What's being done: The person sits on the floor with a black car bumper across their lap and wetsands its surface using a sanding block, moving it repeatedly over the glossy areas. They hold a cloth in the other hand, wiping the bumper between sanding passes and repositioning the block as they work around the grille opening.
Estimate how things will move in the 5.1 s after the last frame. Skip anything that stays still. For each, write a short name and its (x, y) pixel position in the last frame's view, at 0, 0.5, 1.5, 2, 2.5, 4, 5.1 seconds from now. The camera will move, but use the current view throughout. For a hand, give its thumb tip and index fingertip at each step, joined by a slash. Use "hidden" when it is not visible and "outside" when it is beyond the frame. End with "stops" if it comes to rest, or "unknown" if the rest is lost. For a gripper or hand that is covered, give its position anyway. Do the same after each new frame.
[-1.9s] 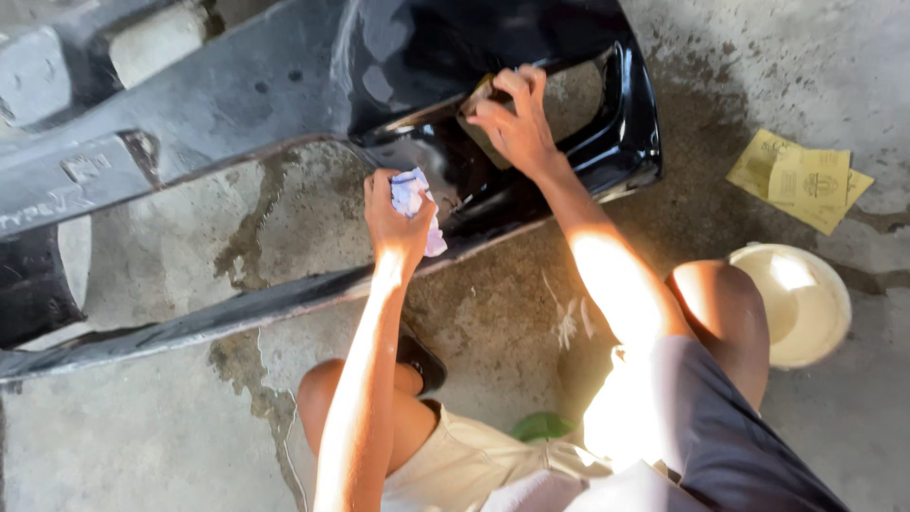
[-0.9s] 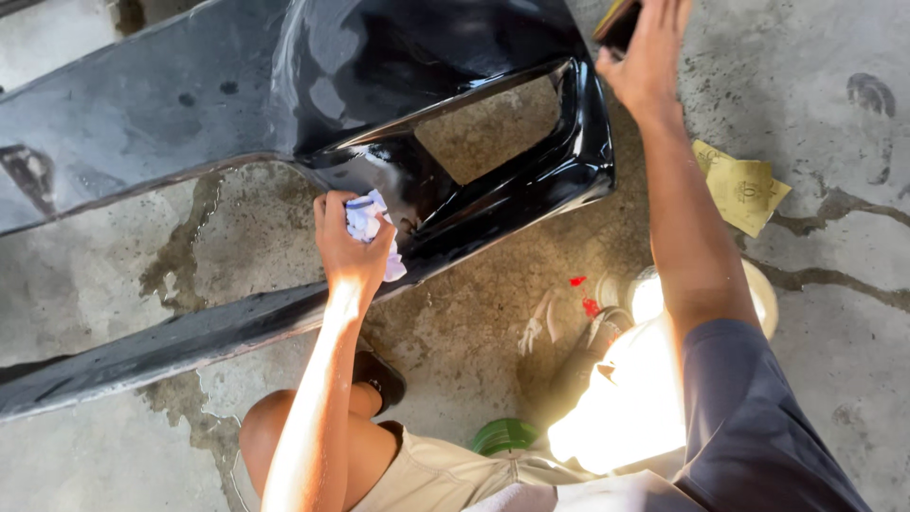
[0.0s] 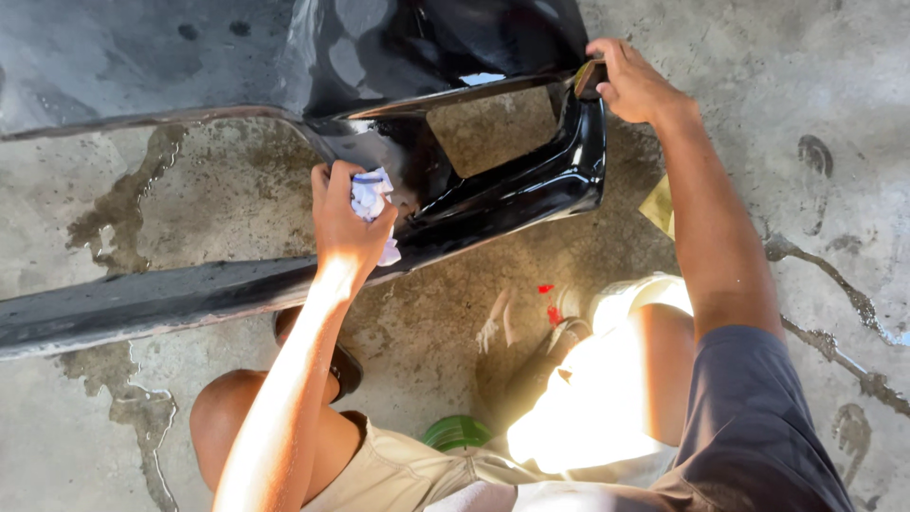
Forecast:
sanding block wrapped in sandpaper: (589, 78) (561, 95) (701, 262) (642, 202) (552, 112) (457, 118) (522, 95)
crumpled white cloth with blue stripe: (373, 199) (376, 199) (366, 197) (356, 190) (365, 189) (355, 205) (356, 202)
black car bumper: (239, 74) (243, 74) (232, 72) (224, 61) (233, 63) (213, 74) (216, 71)
left hand: (386, 201)/(366, 180) (390, 203)/(369, 179) (380, 201)/(360, 178) (368, 190)/(350, 169) (377, 193)/(357, 170) (366, 203)/(347, 183) (367, 200)/(348, 182)
right hand: (597, 85)/(588, 45) (581, 81)/(567, 77) (694, 265)/(690, 250) (619, 315)/(633, 303) (553, 142)/(543, 121) (494, 122)/(484, 109) (544, 98)/(527, 86)

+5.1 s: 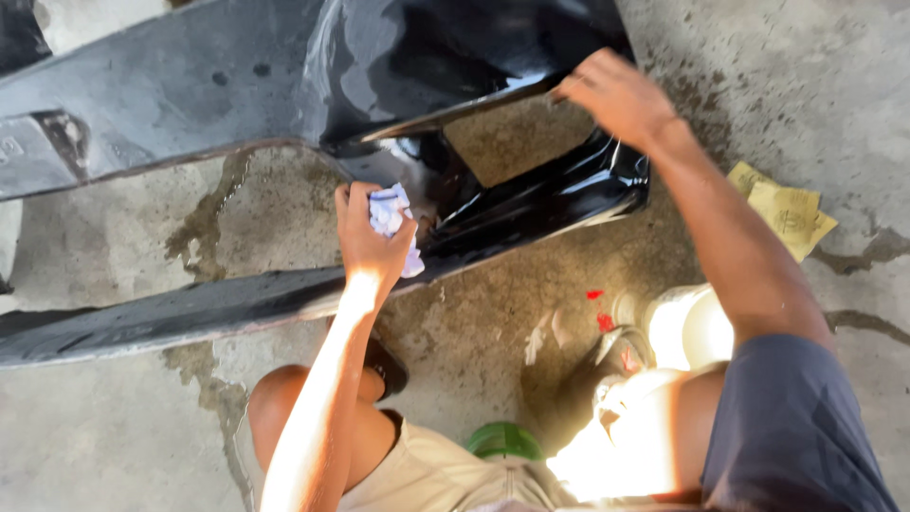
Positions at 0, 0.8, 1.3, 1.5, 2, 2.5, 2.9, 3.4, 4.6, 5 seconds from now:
sanding block wrapped in sandpaper: (560, 95) (581, 89) (586, 94) (523, 109) (586, 88) (588, 86) (594, 82) (582, 91) (489, 100) (435, 119)
crumpled white cloth with blue stripe: (391, 215) (392, 217) (393, 216) (397, 215) (396, 213) (390, 215) (393, 216) (390, 213) (363, 220) (350, 217)
black car bumper: (263, 105) (264, 106) (267, 105) (269, 104) (268, 103) (263, 105) (265, 104) (265, 102) (234, 106) (223, 105)
left hand: (402, 213)/(383, 196) (402, 215)/(383, 197) (407, 215)/(387, 196) (408, 215)/(389, 196) (409, 215)/(389, 197) (403, 213)/(384, 197) (406, 215)/(386, 197) (403, 210)/(385, 192) (375, 213)/(356, 198) (367, 213)/(346, 198)
right hand: (585, 96)/(565, 86) (599, 98)/(585, 78) (598, 93)/(571, 85) (540, 112)/(531, 105) (605, 90)/(579, 81) (603, 86)/(591, 76) (612, 77)/(604, 67) (599, 83)/(588, 70) (502, 114)/(504, 90) (459, 125)/(458, 103)

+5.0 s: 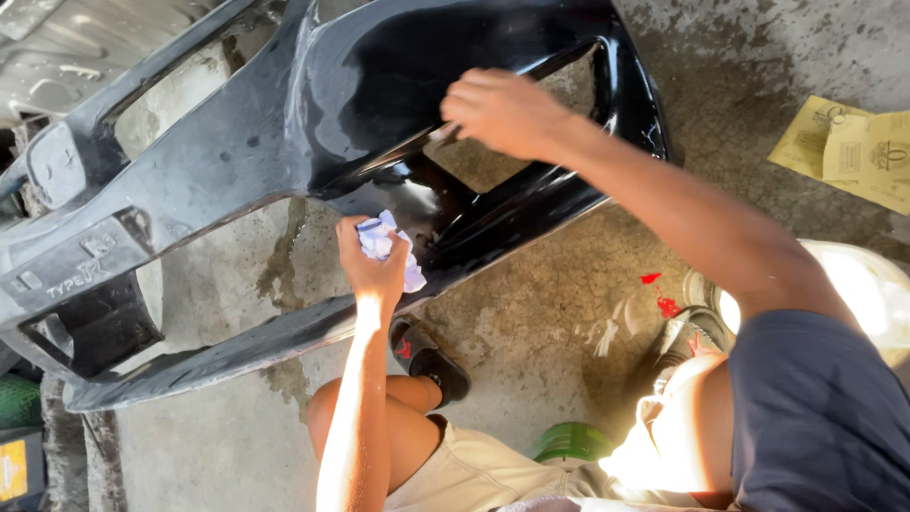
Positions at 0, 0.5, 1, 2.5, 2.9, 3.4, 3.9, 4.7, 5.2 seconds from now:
sanding block wrapped in sandpaper: (444, 134) (574, 57) (523, 82) (562, 63) (433, 138) (579, 61) (442, 124) (475, 110) (455, 120)
right hand: (467, 134)/(463, 113) (577, 67)/(584, 49) (533, 91)/(540, 72) (565, 72)/(571, 56) (448, 151)/(442, 126) (589, 61)/(599, 45) (451, 136)/(460, 109) (487, 120)/(500, 96) (469, 129)/(476, 100)

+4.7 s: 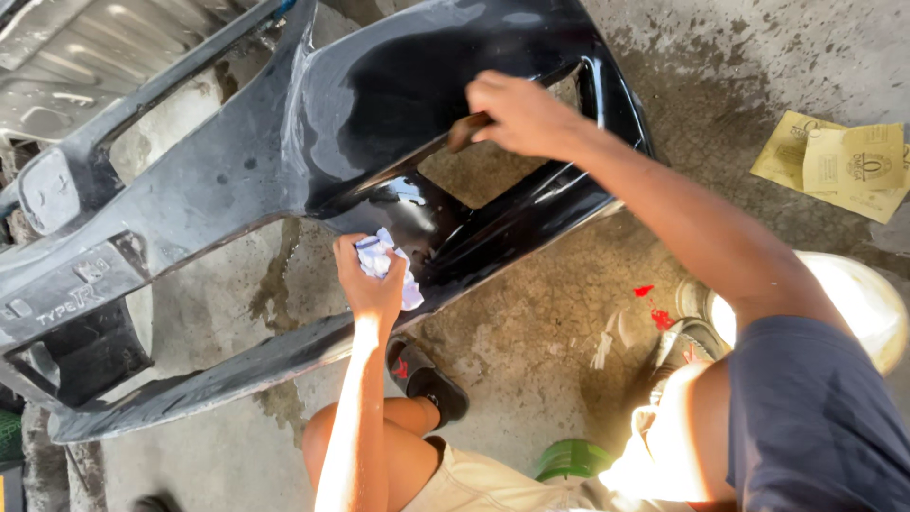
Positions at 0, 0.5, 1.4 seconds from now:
sanding block wrapped in sandpaper: (466, 129) (447, 139) (437, 141)
right hand: (479, 140)/(491, 116) (461, 148)/(467, 120) (446, 153)/(454, 124)

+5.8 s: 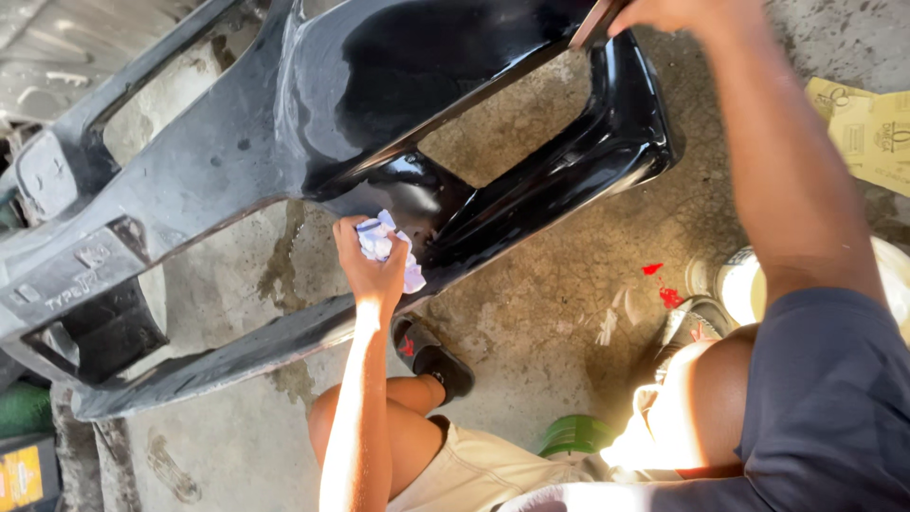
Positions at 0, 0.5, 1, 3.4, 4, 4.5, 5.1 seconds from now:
sanding block wrapped in sandpaper: (596, 21) (584, 29) hidden (587, 26) (575, 34) (592, 16) (574, 42)

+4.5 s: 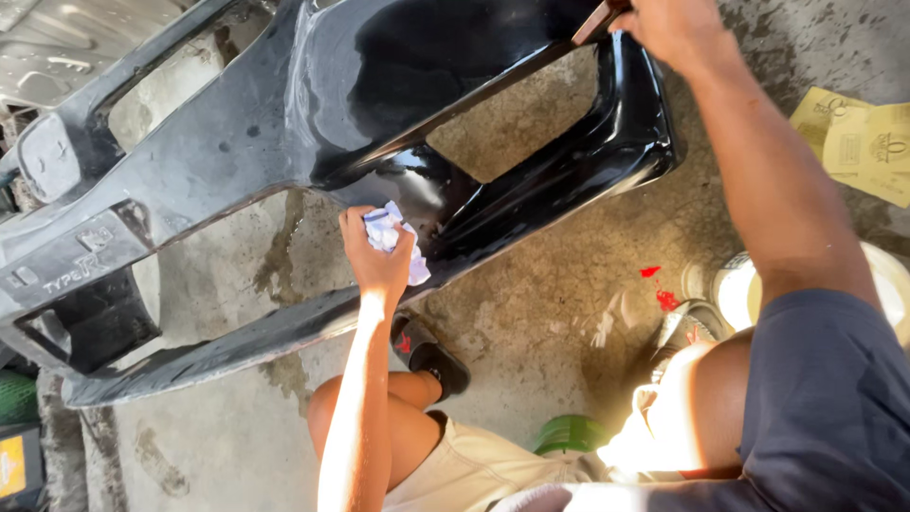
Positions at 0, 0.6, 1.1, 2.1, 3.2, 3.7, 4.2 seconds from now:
sanding block wrapped in sandpaper: (599, 20) (580, 45) (600, 9) (588, 33) (585, 28) (552, 67) (562, 42)
right hand: (596, 41)/(599, 27) (594, 45)/(603, 22) (600, 17)/outside (588, 44)/(592, 28) (584, 46)/(593, 26) (577, 56)/(584, 32) (570, 59)/(577, 32)

